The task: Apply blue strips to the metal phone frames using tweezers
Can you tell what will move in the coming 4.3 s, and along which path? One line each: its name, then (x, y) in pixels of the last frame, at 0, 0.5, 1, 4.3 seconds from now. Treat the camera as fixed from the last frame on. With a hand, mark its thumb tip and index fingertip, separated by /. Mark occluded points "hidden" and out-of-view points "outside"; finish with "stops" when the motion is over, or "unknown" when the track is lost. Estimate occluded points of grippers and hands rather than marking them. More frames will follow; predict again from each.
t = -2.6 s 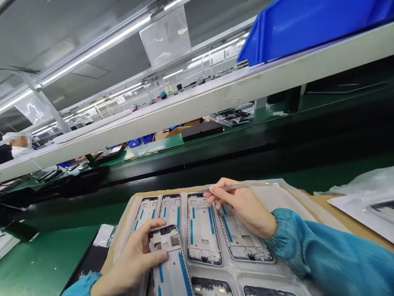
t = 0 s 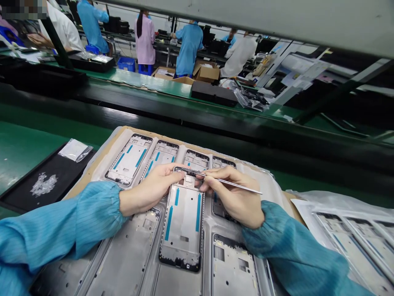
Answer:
metal tweezers: (227, 182) (219, 185) hidden (273, 211)
metal phone frame with blue strips: (183, 220) (182, 211) (182, 199) (260, 186)
left hand: (192, 174)/(197, 172) (186, 173)/(188, 171) (188, 168)/(186, 173) unknown
right hand: (204, 176)/(203, 180) (203, 182)/(198, 187) unknown

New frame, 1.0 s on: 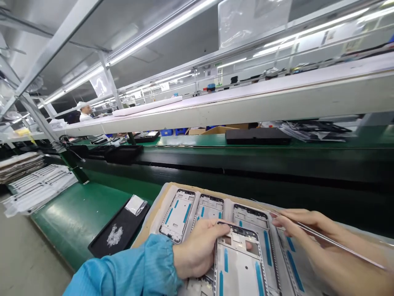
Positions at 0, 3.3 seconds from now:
metal phone frame with blue strips: (240, 271) outside

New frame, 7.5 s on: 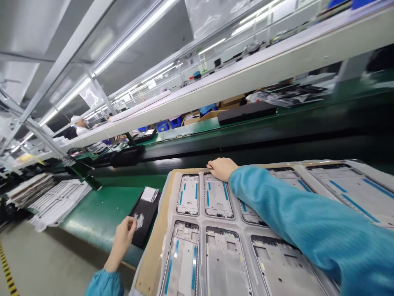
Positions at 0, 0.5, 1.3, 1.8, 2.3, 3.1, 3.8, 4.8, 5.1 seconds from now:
metal tweezers: (209, 169) (210, 168) (203, 165) (182, 158) (178, 222) (175, 232) (174, 226) (178, 207) (180, 199)
tiny white plastic part: hidden hidden hidden hidden (141, 212) (142, 225) (144, 224) (149, 207) (149, 201)
left hand: (141, 216)/(137, 225) (141, 198)/(143, 211) (140, 201)/(137, 211) (135, 202)/(136, 209) (141, 217)/(140, 223) (150, 224)/(141, 215) (152, 224)/(139, 217) (159, 232)/(162, 218) (179, 258)/(183, 222)
right hand: (207, 170)/(212, 170) (208, 171)/(212, 170) (210, 166)/(209, 170) (181, 163)/(180, 171) (155, 227)/(177, 231) (156, 242)/(169, 247) (154, 240)/(177, 235) (157, 215)/(178, 218) (159, 204)/(178, 209)

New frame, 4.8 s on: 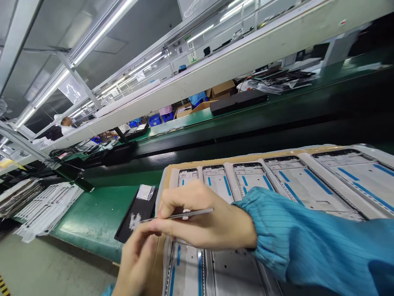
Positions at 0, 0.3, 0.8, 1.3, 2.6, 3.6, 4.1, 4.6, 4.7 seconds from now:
metal tweezers: (175, 216) (177, 206) (174, 202) (190, 200) (186, 221) (177, 236) (181, 220) stops
metal phone frame with blue strips: (187, 268) (187, 268) (189, 272) (179, 285) (135, 261) (140, 272) (165, 284) stops
tiny white plastic part: (139, 222) (139, 214) (140, 212) (144, 202) (146, 222) (143, 229) hidden hidden hidden
left hand: (155, 240)/(159, 222) (180, 262)/(182, 223) (189, 241)/(184, 204) (172, 227)/(170, 221) (140, 222)/(143, 212) (147, 227)/(148, 218) (166, 233)/(167, 217) (162, 239)/(167, 244) (159, 238)/(163, 243)
right hand: (150, 230)/(176, 232) (151, 216)/(175, 219) (149, 213)/(174, 215) (156, 205)/(179, 213) (168, 228)/(178, 229) (156, 238)/(167, 245) (166, 232)/(173, 234) (164, 241)/(179, 243) (164, 240)/(177, 241)

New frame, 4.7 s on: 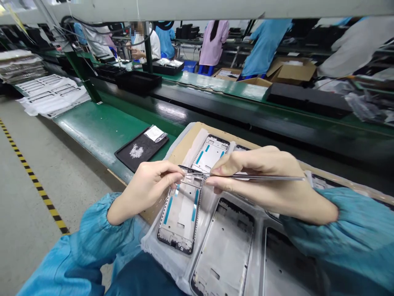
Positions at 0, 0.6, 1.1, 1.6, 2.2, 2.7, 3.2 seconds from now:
metal tweezers: (240, 177) (266, 210) (255, 202) (231, 173) (237, 150) (262, 145) (232, 175)
metal phone frame with blue strips: (181, 210) (181, 210) (181, 210) (181, 210) (181, 210) (180, 205) (180, 201)
tiny white plastic part: hidden (177, 170) (174, 170) (171, 163) (186, 144) (203, 137) hidden
left hand: (181, 175)/(184, 180) (178, 170)/(174, 168) (178, 172)/(171, 168) (175, 165)/(169, 161) (183, 170)/(185, 159) (185, 173)/(181, 155) (183, 160)/(181, 153)
right hand: (206, 182)/(221, 191) (210, 192)/(228, 215) (204, 193)/(215, 204) (202, 171)/(217, 178) (218, 145)/(232, 159) (230, 140)/(249, 154) (201, 171)/(211, 182)

